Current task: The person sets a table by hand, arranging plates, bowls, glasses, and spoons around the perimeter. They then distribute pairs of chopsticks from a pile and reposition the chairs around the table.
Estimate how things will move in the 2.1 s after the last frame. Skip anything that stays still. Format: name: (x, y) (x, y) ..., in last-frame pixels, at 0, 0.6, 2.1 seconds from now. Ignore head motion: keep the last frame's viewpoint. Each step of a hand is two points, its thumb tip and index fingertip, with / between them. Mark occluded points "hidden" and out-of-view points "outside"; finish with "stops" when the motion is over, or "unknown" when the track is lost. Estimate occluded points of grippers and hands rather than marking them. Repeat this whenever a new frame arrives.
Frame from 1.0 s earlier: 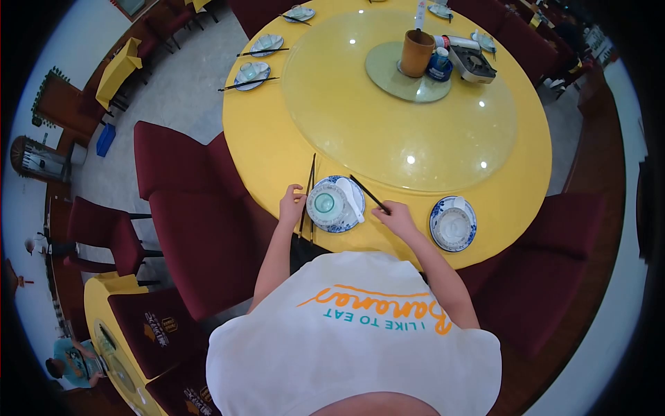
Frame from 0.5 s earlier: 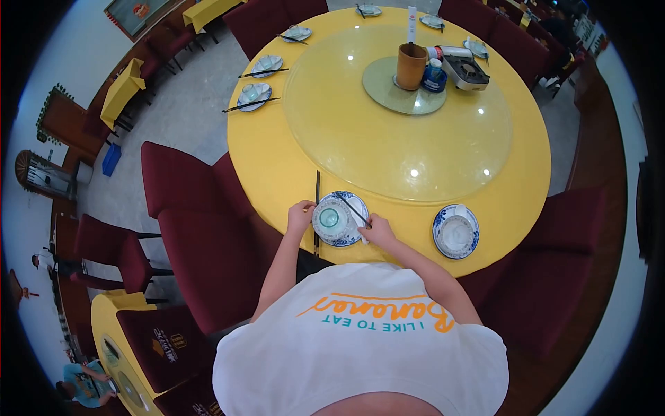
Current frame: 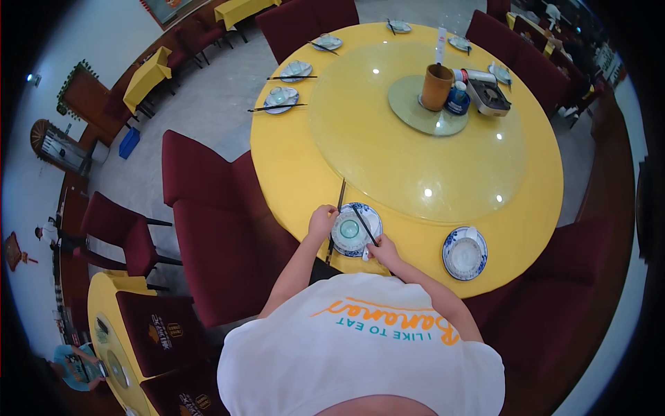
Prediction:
pair of black chopsticks: (337, 220) (340, 219) (349, 204)
pair of black chopsticks: (370, 234) (378, 230) (458, 236)
left hand: (336, 213)/(335, 211) (342, 211)/(342, 209) (362, 240)/(358, 216)
right hand: (367, 244)/(375, 243) (373, 237)/(375, 237) (456, 230)/(462, 226)

